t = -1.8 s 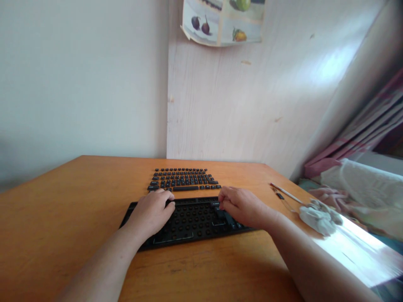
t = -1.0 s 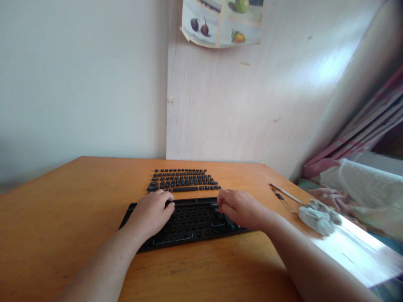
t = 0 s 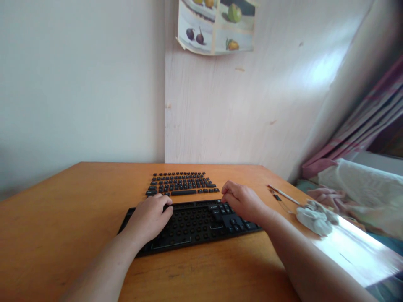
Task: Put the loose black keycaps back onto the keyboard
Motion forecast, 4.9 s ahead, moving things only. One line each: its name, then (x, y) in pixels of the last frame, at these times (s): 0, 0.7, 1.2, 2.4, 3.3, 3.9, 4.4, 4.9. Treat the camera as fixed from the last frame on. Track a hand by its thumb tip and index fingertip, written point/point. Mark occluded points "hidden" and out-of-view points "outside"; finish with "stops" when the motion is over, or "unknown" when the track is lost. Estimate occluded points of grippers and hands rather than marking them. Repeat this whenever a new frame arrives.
black keyboard: (194, 224) (194, 224) (194, 224) (194, 224) (194, 224) (194, 224) (197, 218) (201, 215)
left hand: (172, 207)/(172, 208) (172, 207)/(172, 208) (172, 207)/(173, 208) (146, 189)/(148, 189) unknown
right hand: (229, 196)/(225, 196) (227, 189)/(226, 187) (237, 195)/(233, 192) (240, 240)/(249, 256) (236, 242)/(245, 255) (247, 234)/(250, 214) (247, 225)/(250, 208) (248, 221)/(253, 204)

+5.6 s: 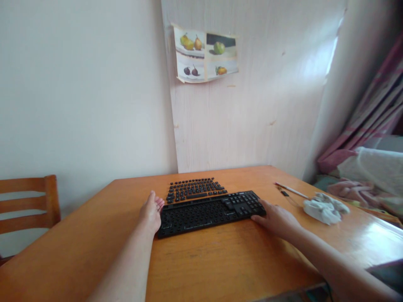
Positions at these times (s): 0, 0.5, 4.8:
black keyboard: (211, 212) (220, 206) (220, 206)
right hand: (255, 215)/(259, 202) (249, 200)/(252, 189) (199, 221)/(195, 213)

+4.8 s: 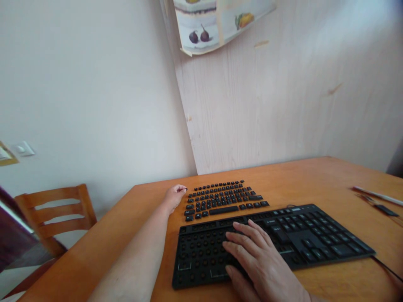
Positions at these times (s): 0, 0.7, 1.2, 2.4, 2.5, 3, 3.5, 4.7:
small black keycap: hidden (178, 218) (184, 225) (183, 228) stops
right hand: (233, 266)/(225, 249) (235, 266)/(224, 249) (237, 266)/(225, 247) (232, 271)/(226, 240) stops

